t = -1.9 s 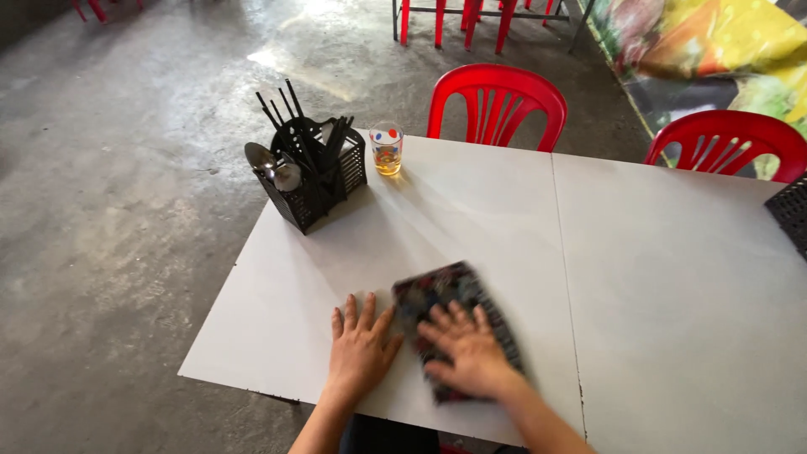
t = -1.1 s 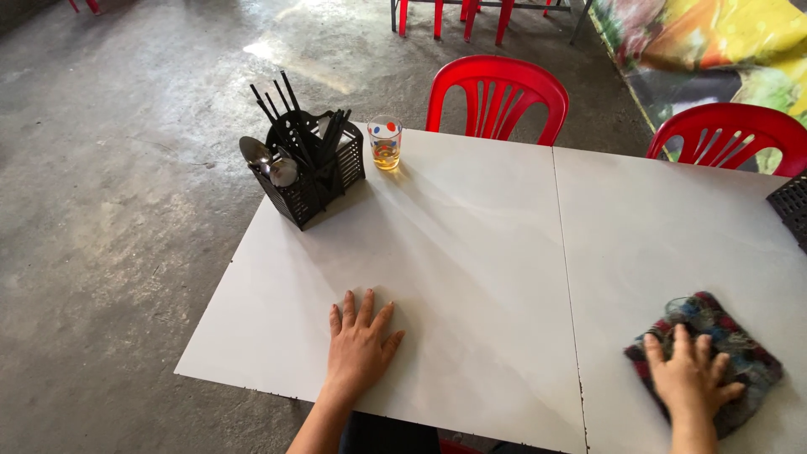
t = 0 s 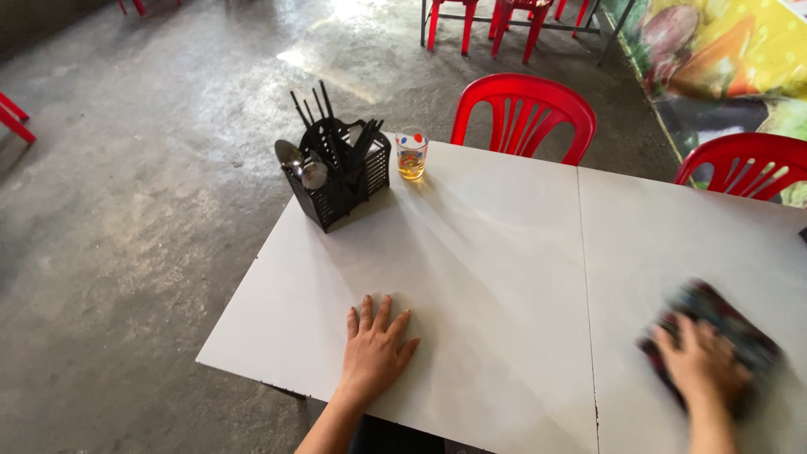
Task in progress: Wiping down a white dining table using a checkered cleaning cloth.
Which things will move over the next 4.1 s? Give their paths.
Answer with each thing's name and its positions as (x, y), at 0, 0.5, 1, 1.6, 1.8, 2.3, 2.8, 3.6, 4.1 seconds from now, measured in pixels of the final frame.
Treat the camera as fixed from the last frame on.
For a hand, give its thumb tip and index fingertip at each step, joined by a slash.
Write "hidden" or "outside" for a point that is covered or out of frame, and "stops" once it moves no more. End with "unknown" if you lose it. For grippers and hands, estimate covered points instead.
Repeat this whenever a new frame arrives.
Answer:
dark checkered cleaning cloth: (710, 351) (574, 372) (530, 309) (717, 370) (682, 364) (513, 339) (470, 337) (437, 328) (318, 324)
left hand: (416, 341)/(404, 312) (417, 342)/(404, 312) (417, 341)/(404, 312) (423, 340)/(410, 310) (436, 353)/(421, 314) (496, 388)/(496, 334) (513, 387)/(527, 350) (474, 368)/(461, 319) (366, 339)/(344, 303)
right hand: (653, 330)/(680, 314) (520, 368)/(546, 340) (486, 319)/(500, 287) (680, 364)/(714, 351) (633, 367)/(658, 346) (479, 369)/(482, 324) unknown

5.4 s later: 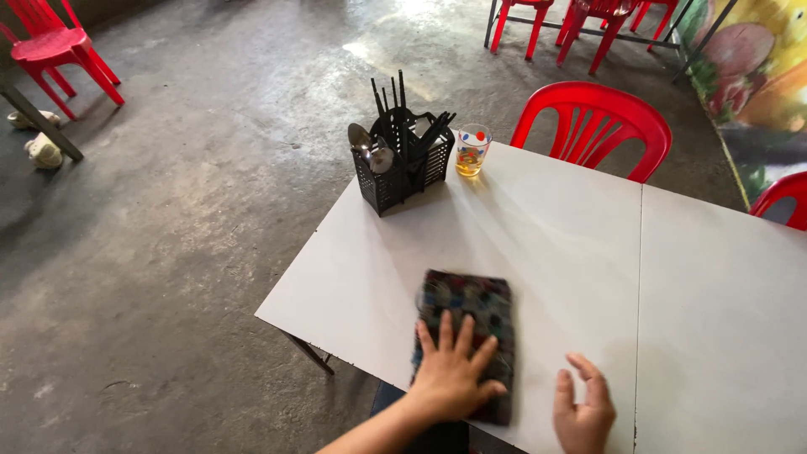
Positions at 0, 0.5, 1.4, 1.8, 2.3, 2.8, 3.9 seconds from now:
dark checkered cleaning cloth: (464, 346) (570, 355) (593, 340) (714, 418) (543, 382) (678, 352) (562, 352)
left hand: (503, 385)/(491, 335) (481, 338)/(471, 301) (488, 353)/(473, 316) stops
right hand: (563, 370)/(570, 359) (513, 355)/(526, 319) (540, 334)/(557, 305) (645, 375)/(681, 363) (488, 388)/(505, 349) (617, 331)/(640, 310) (510, 355)/(524, 322)

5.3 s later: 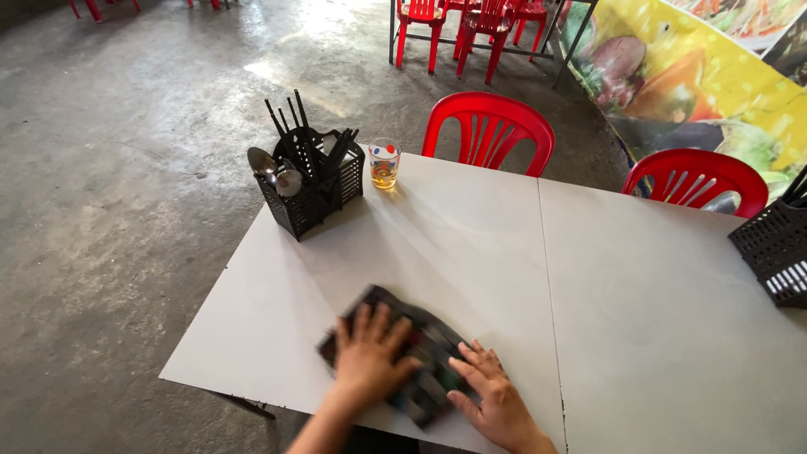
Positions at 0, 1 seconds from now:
dark checkered cleaning cloth: (401, 356) (442, 372)
left hand: (416, 360)/(402, 315) (472, 390)/(452, 336)
right hand: (450, 396)/(452, 363) (478, 381)/(507, 341)

